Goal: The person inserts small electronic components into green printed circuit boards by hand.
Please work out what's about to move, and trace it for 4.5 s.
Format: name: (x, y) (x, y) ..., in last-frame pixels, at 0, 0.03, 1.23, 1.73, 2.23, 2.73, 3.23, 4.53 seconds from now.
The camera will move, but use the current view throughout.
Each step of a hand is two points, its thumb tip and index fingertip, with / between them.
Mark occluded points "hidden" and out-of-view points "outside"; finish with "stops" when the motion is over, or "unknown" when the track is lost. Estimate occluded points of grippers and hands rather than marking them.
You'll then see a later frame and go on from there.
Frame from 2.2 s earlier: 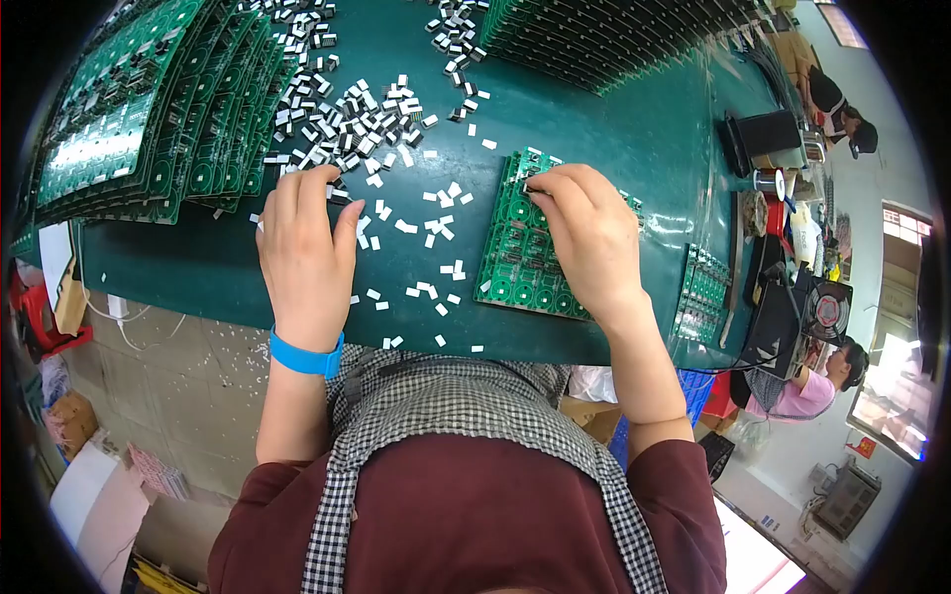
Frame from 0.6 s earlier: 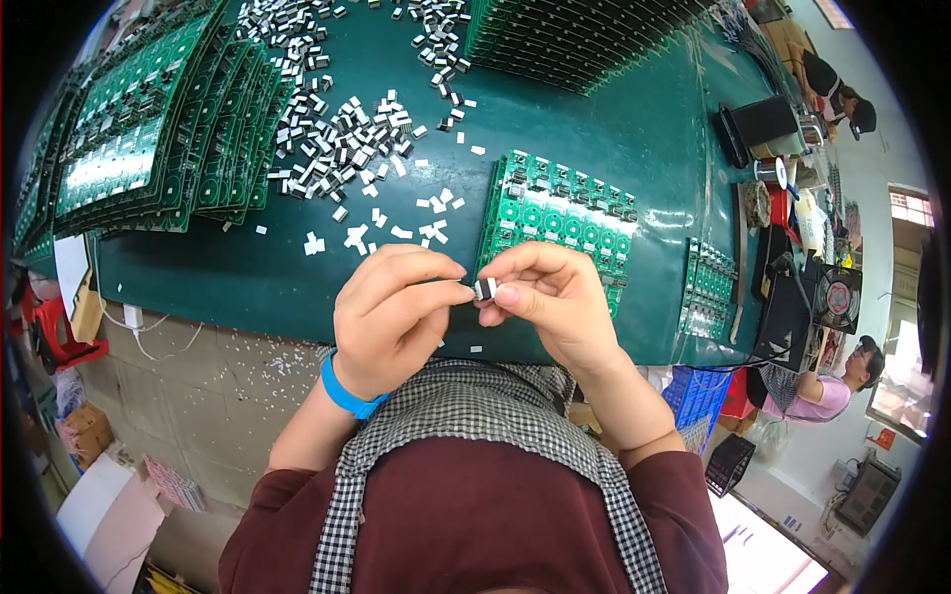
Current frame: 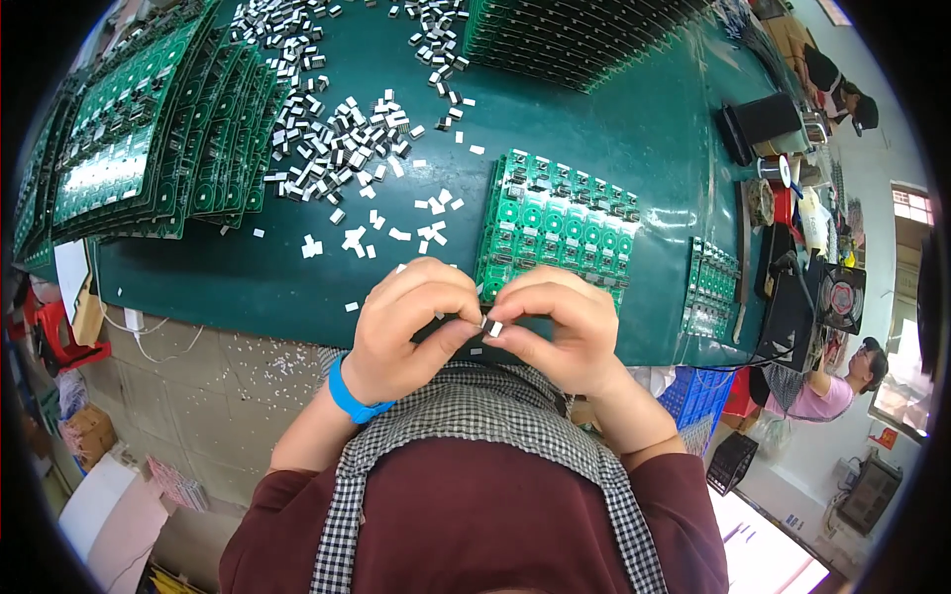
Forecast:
small black and white component: (492, 327) (495, 330) (542, 194) stops
small black and white component: hidden hidden (336, 222) (399, 236) (432, 246) (495, 302) (506, 307) (564, 217)
left hand: (476, 322)/(471, 309) (480, 325)/(476, 310) (335, 227)/(335, 213) (394, 244)/(401, 219) (422, 258)/(436, 234) (479, 306)/(483, 277) (486, 310)/(492, 294) (410, 238)/(407, 224)
right hand: (489, 331)/(494, 305) (490, 333)/(495, 309) (552, 207)/(552, 197) (551, 206)/(550, 196) (554, 209)/(550, 197) (493, 316)/(499, 287) (503, 316)/(514, 290) (567, 237)/(571, 223)

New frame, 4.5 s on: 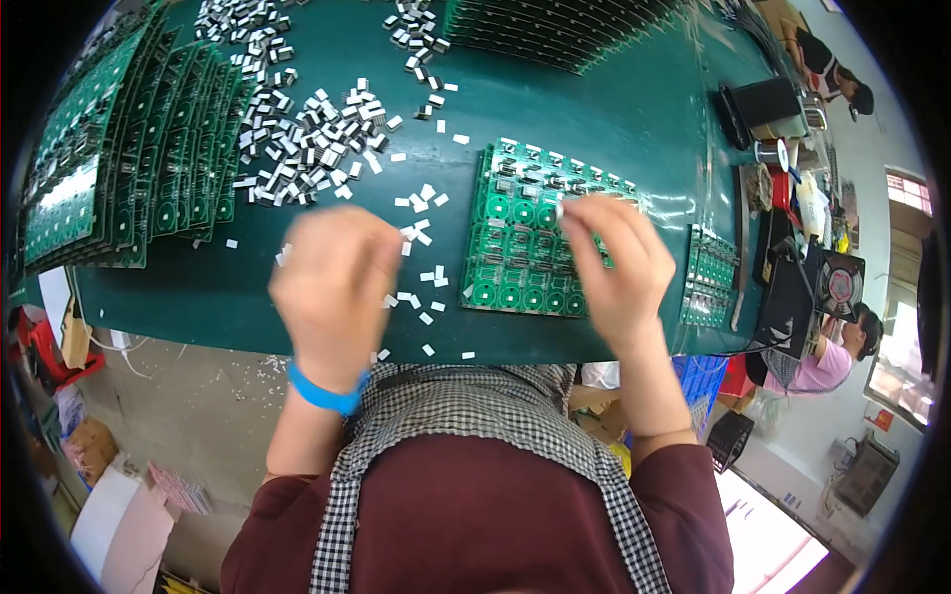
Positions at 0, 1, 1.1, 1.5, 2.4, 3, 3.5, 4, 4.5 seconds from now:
small black and white component: hidden (471, 286) (493, 301) (513, 332) (521, 321) (576, 199) stops
small black and white component: hidden hidden hidden hidden hidden (347, 185) (484, 288) (510, 322) (517, 331)
left hand: (393, 240)/(389, 226) (450, 294)/(454, 260) (471, 307)/(473, 273) (490, 333)/(496, 323) (498, 322)/(502, 308) (335, 198)/(339, 173) (466, 290)/(456, 267) (494, 323)/(491, 304) (506, 327)/(492, 314)
right hand: (564, 232)/(568, 217) (532, 262)/(537, 232) (503, 309)/(509, 278) (528, 322)/(507, 310) (523, 325)/(531, 309) (586, 209)/(588, 197) (495, 310)/(517, 271) (505, 332)/(511, 308) (523, 331)/(515, 308)

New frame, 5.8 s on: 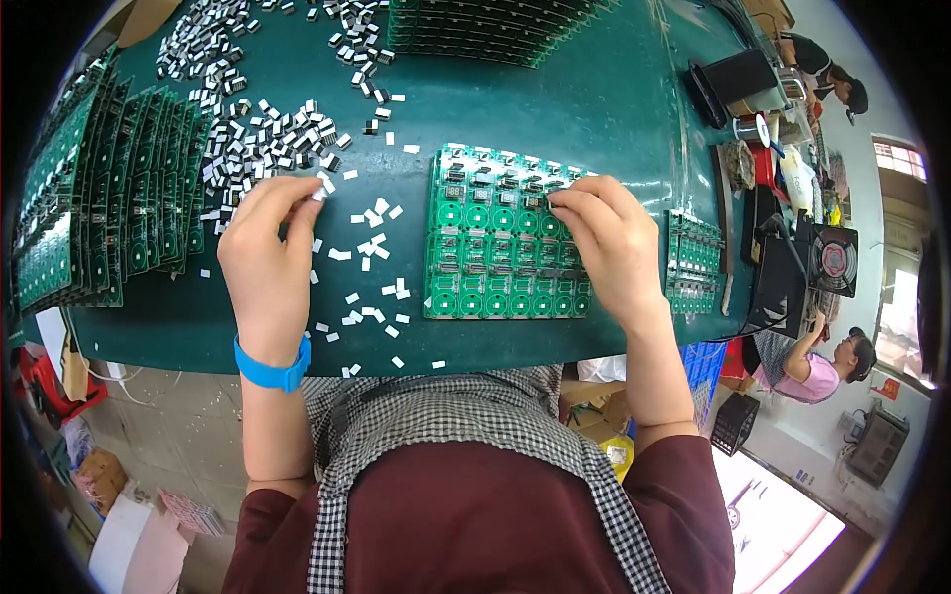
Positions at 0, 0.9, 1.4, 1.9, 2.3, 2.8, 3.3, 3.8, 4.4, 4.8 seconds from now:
small black and white component: (322, 189) (480, 335) (494, 365) (488, 326) (572, 228) (574, 206) stops
small black and white component: hidden hidden hidden hidden hidden hidden (342, 252) (463, 306) stops
left hand: (311, 203)/(311, 186) (465, 346)/(465, 333) (489, 362)/(473, 343) (465, 326)/(464, 316) (349, 261)/(336, 271) (261, 229)/(262, 215) (326, 255)/(328, 239) (449, 314)/(466, 287) (457, 307)/(472, 286) (459, 307)/(474, 285)
right hand: (562, 211)/(562, 199) (497, 324)/(478, 322) (484, 365)/(490, 344) (491, 330)/(496, 311) (571, 245)/(575, 228) (584, 214)/(587, 205) stops

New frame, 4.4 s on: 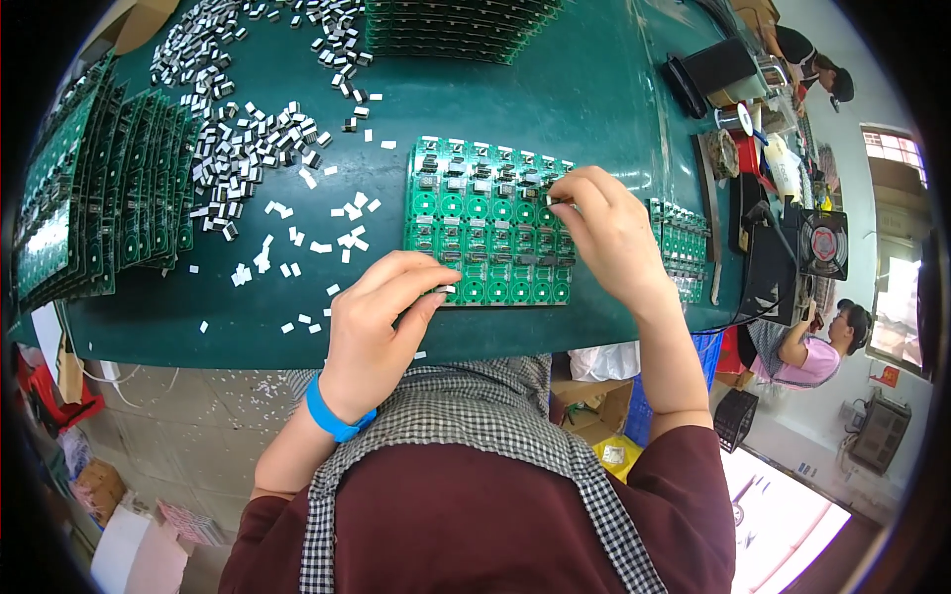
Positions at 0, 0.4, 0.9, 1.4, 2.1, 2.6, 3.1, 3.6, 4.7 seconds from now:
small black and white component: (446, 288) (448, 289) (449, 286) (465, 319) (480, 333) (440, 327) (416, 291) (472, 368) (482, 344)
left hand: (437, 296)/(450, 274) (439, 296)/(452, 274) (439, 297)/(451, 272) (454, 322)/(453, 300) (465, 341)/(464, 319) (423, 310)/(405, 319) (397, 275)/(388, 286) (457, 349)/(445, 345) (462, 345)/(465, 330)
right hand: (563, 206)/(562, 191) (564, 203)/(564, 191) (566, 217)/(559, 196) (468, 333)/(477, 305) (491, 308)/(469, 315) (696, 94)/(722, 79) (677, 82)/(686, 64) (461, 372)/(472, 343) (480, 347)/(492, 334)

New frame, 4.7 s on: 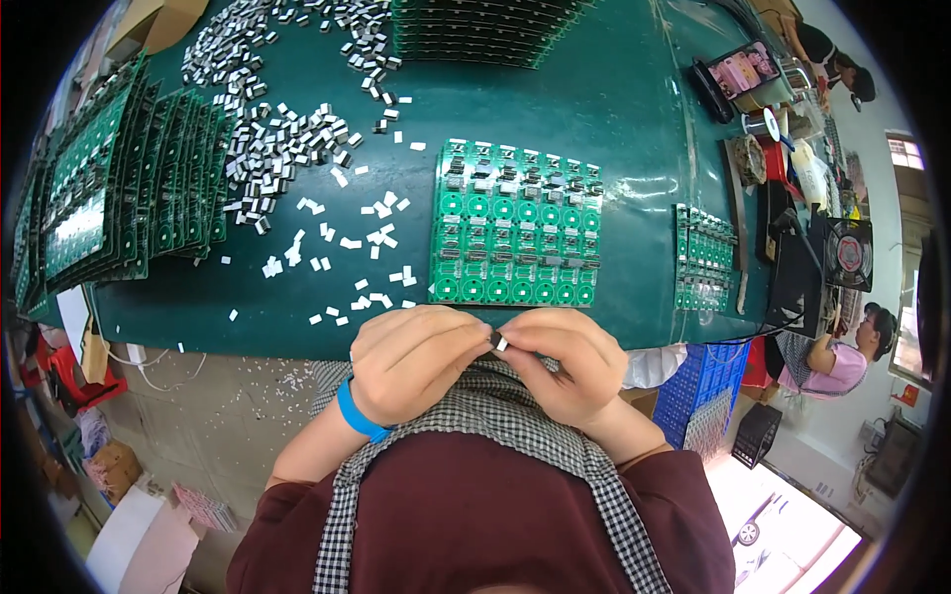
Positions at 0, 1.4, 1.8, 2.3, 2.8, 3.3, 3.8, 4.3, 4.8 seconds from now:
small black and white component: (499, 342) (591, 200) stops
small black and white component: hidden hidden (445, 331) (471, 346) (464, 339) (445, 365) (448, 388) (457, 331) (455, 263)
left hand: (481, 342)/(484, 327) (260, 235)/(255, 200) (444, 337)/(437, 273) (458, 342)/(450, 330) (445, 337)/(453, 322) (436, 359)/(431, 348) (441, 382)/(440, 369) (408, 333)/(400, 330) (282, 226)/(273, 211)
right hand: (499, 345)/(510, 332) (604, 214)/(599, 199) (458, 340)/(453, 312) (466, 352)/(472, 327) (473, 342)/(476, 329) (455, 364)/(454, 346) (459, 379)/(452, 368) (474, 327)/(470, 312) (487, 281)/(467, 258)

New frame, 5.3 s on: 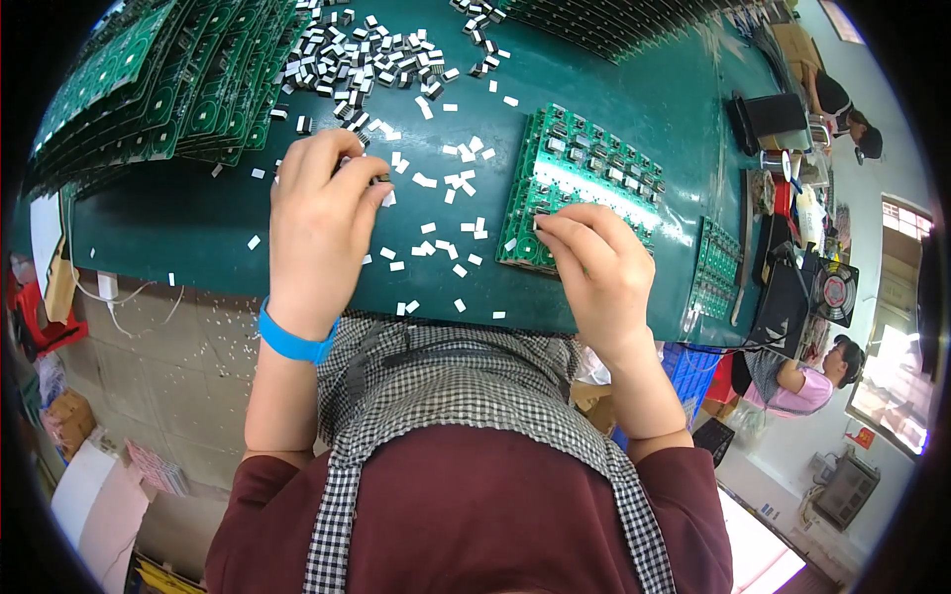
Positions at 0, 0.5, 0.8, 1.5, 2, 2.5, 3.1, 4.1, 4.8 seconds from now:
small black and white component: (380, 181) (516, 272) (518, 273) (549, 310) (548, 308) (541, 314) (540, 339) (563, 231) (551, 229)
left hand: (379, 189)/(380, 170) (512, 284)/(515, 263) (515, 285)/(518, 264) (527, 314)/(537, 294) (528, 322)/(536, 308) (518, 314)/(528, 302) (529, 330)/(528, 320) (372, 169)/(367, 151) (497, 276)/(507, 236)
right hand: (548, 236)/(548, 221) (545, 235)/(544, 218) (551, 247)/(541, 221) (542, 317)/(550, 293) (562, 301)/(547, 289) (548, 319)/(548, 296) (527, 343)/(545, 321) (573, 243)/(578, 226) (560, 249)/(561, 229)

